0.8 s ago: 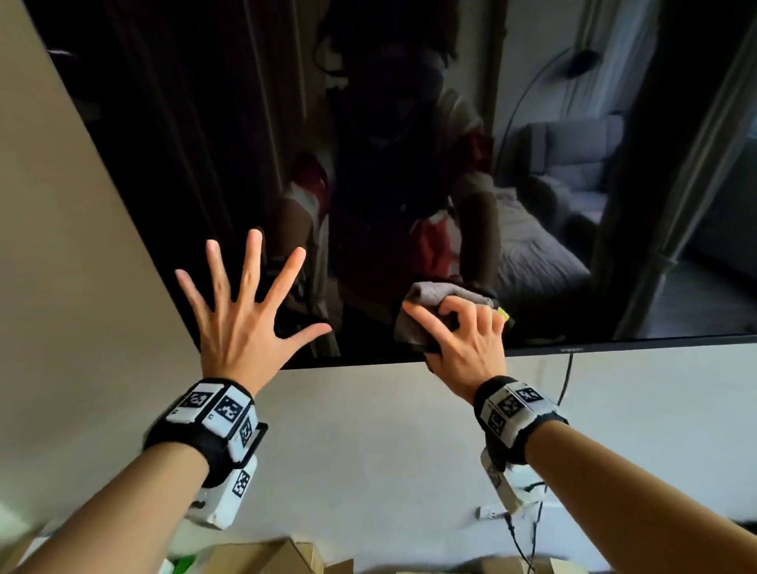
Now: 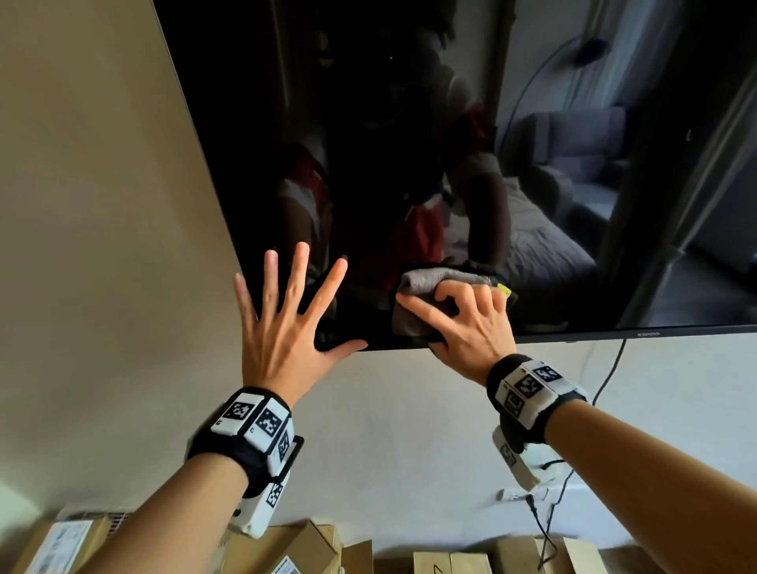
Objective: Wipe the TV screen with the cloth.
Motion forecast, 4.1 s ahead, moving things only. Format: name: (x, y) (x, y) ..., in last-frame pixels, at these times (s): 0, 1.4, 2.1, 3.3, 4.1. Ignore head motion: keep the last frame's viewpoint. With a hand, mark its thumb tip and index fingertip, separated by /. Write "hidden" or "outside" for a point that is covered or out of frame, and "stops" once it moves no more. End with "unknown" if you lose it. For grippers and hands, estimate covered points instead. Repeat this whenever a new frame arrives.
gray cleaning cloth with yellow tag: (440, 301) (310, 327) (487, 330) (728, 327) outside
left hand: (364, 330)/(336, 257) (271, 335)/(289, 322) (338, 351)/(333, 334) (491, 339)/(453, 341) (756, 320)/(703, 317)
right hand: (427, 320)/(405, 286) (304, 341)/(276, 320) (483, 340)/(450, 325) (732, 329)/(703, 316) outside

